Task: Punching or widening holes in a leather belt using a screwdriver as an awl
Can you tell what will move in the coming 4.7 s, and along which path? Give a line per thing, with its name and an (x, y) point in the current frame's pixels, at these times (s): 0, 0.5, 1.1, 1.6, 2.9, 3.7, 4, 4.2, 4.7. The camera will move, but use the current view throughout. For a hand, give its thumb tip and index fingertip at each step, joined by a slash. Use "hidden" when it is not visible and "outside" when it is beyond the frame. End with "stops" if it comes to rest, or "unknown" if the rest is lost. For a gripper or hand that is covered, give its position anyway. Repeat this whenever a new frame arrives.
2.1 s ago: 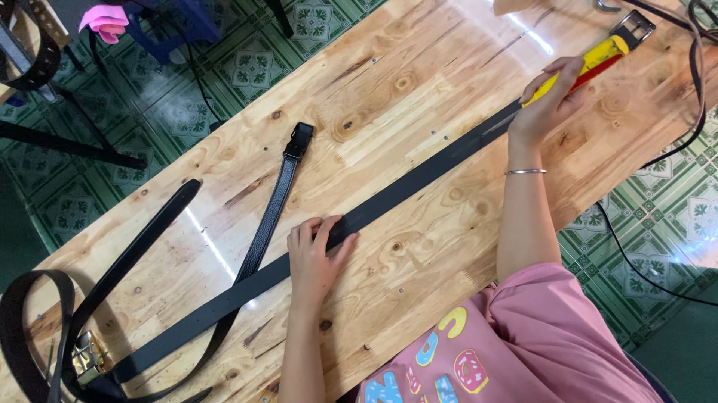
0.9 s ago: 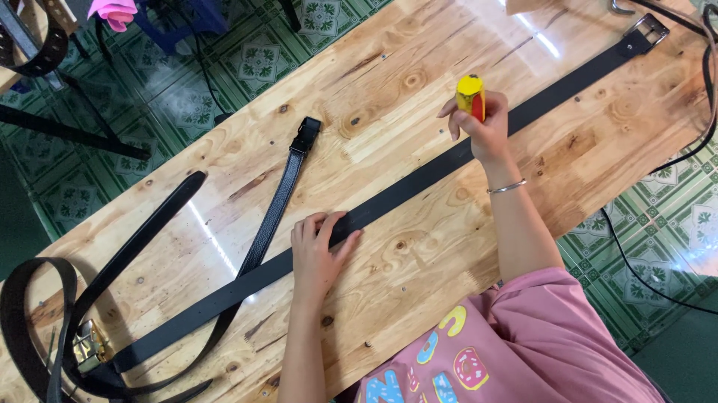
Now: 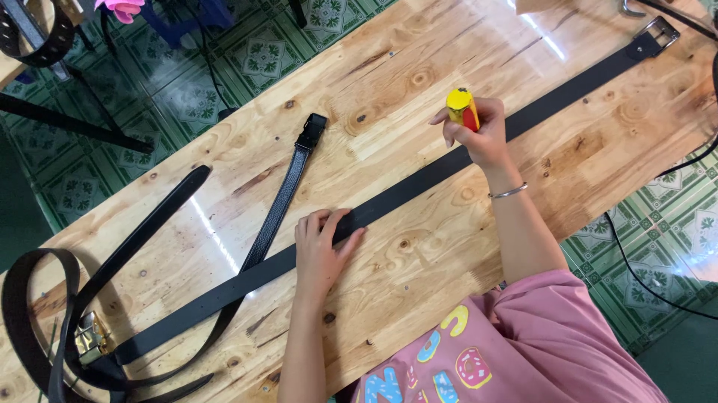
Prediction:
yellow and red screwdriver: (462, 112) (461, 106) (516, 88) (523, 85) (570, 74) (567, 69) (535, 71) (487, 87) (577, 82)
right hand: (443, 125)/(440, 123) (445, 116)/(439, 124) (504, 83)/(487, 103) (516, 78)/(495, 98) (561, 51)/(551, 70) (547, 49)/(543, 66) (502, 66)/(512, 84) (455, 89)/(471, 104) (553, 67)/(537, 92)

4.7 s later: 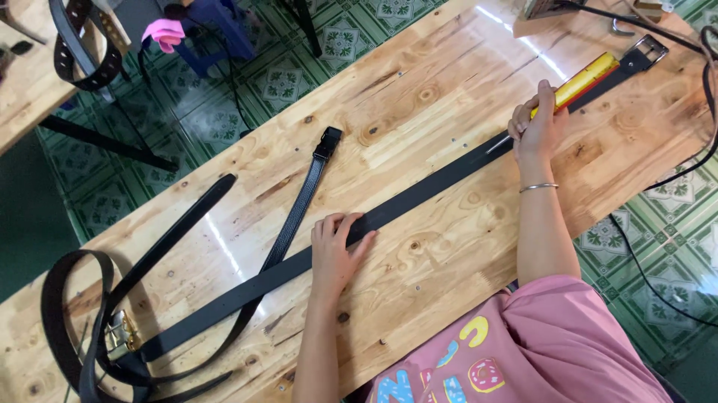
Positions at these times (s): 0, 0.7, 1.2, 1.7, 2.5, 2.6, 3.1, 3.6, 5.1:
yellow and red screwdriver: (568, 92) (587, 94) (573, 102) (562, 92) (533, 99) (517, 106) (467, 133) (562, 97) (580, 95)
right hand: (545, 80)/(532, 103) (569, 79)/(554, 108) (559, 86)/(547, 106) (537, 81)/(530, 98) (492, 105)/(503, 118) (475, 115)/(492, 128) (440, 155)/(451, 155) (559, 95)/(522, 130) (576, 93)/(540, 123)

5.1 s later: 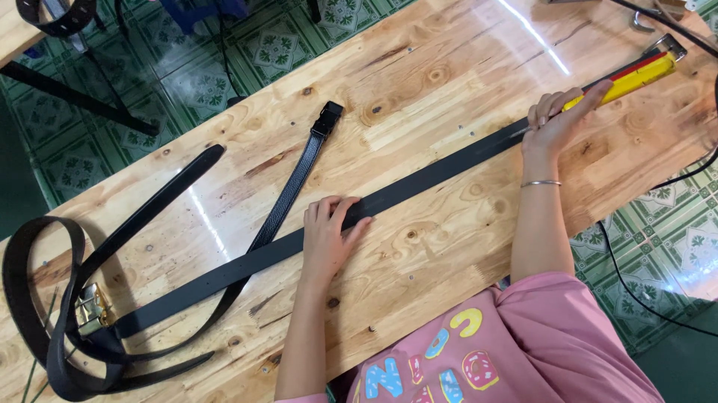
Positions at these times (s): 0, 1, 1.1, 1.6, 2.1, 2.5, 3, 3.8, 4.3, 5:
yellow and red screwdriver: (606, 91) (536, 99) (510, 108) (433, 150) (472, 120) (526, 102) (420, 148) (343, 170) (296, 195) (412, 156)
long black belt with silver pin buckle: (402, 189) (403, 191) (403, 191) (402, 190) (399, 194) (388, 188) (382, 187) (381, 188) (376, 193) (372, 194)
left hand: (369, 220)/(358, 202) (372, 219)/(359, 201) (372, 219)/(359, 201) (371, 220)/(358, 201) (371, 220)/(353, 203) (363, 213)/(340, 197) (360, 211)/(338, 193) (348, 218)/(331, 200) stops
right hand: (603, 89)/(557, 117) (502, 103)/(503, 130) (479, 115)/(494, 129) (415, 151)/(445, 157) (448, 127)/(466, 141) (509, 112)/(491, 114) (388, 161)/(394, 155) (335, 192)/(347, 185) (303, 217)/(309, 198) (373, 166)/(379, 170)

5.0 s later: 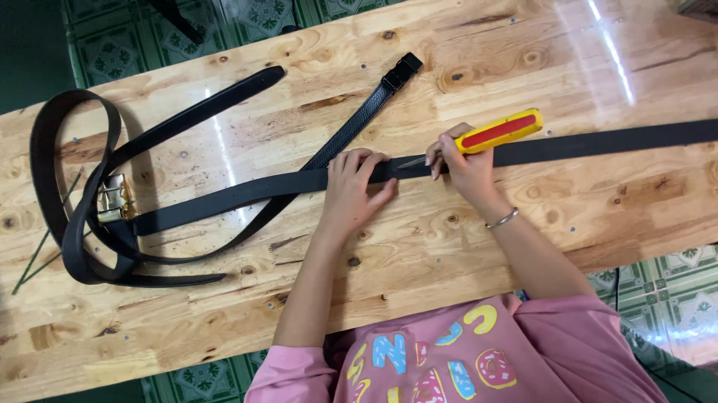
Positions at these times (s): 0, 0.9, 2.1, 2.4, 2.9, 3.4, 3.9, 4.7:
yellow and red screwdriver: (487, 137) (501, 133) (507, 124) (506, 122) (493, 155) (549, 108) (615, 98) (591, 137)
long black belt with silver pin buckle: (431, 165) (440, 161) (425, 163) (423, 165) (437, 162) (486, 155) (532, 151) (545, 146)
left hand: (395, 182)/(387, 159) (397, 181)/(389, 159) (395, 182)/(386, 158) (394, 180)/(385, 158) (392, 181)/(387, 159) (393, 181)/(387, 161) (395, 183)/(388, 161) (381, 182)/(363, 160)
right hand: (441, 136)/(445, 141) (452, 134)/(448, 151) (460, 130)/(452, 146) (458, 125)/(451, 143) (443, 152)/(443, 162) (508, 111)/(508, 130) (598, 85)/(593, 121) (546, 105)/(553, 105)

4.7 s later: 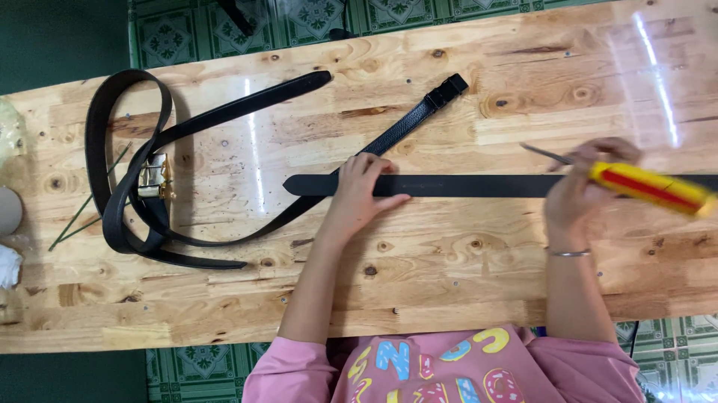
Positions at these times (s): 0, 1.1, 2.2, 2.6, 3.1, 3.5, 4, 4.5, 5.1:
yellow and red screwdriver: (634, 184) (509, 213) (459, 184) (440, 170) (448, 170) (452, 166) (458, 150) (430, 208) (471, 185)
long black belt with silver pin buckle: (583, 186) (584, 185) (607, 187) (613, 184) (614, 184) (618, 185) (621, 182) (617, 184) (613, 185)
right hand: (590, 145)/(598, 146) (458, 193)/(466, 192) (445, 173)/(467, 171) (444, 148)/(436, 149) (433, 175)/(425, 152) (434, 170)/(438, 139) (445, 137)/(430, 120) (405, 201)/(401, 187) (466, 202)/(459, 160)

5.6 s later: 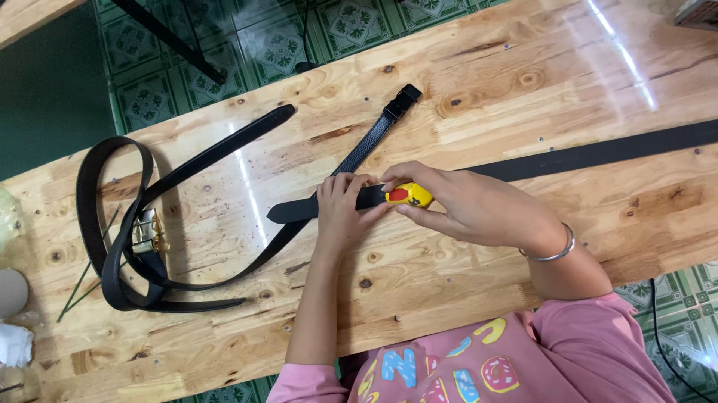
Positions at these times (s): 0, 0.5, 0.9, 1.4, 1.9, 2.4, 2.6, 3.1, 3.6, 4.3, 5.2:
yellow and red screwdriver: (407, 195) (411, 173) (393, 193) (420, 177) (412, 175) (454, 182) (465, 171) (465, 163) (448, 194) (450, 155) (436, 165)
long black belt with silver pin buckle: (561, 160) (561, 160) (566, 159) (560, 159) (555, 159) (560, 158) (564, 156) (597, 154) (608, 157) (589, 159) (591, 157)
right hand: (406, 210)/(391, 181) (398, 180)/(392, 152) (376, 212)/(373, 176) (403, 193)/(398, 155) (395, 190)/(391, 151) (439, 201)/(420, 190) (448, 193)/(428, 179) (444, 189)/(434, 173) (449, 205)/(438, 205) (436, 165)/(426, 132) (427, 177)/(415, 143)

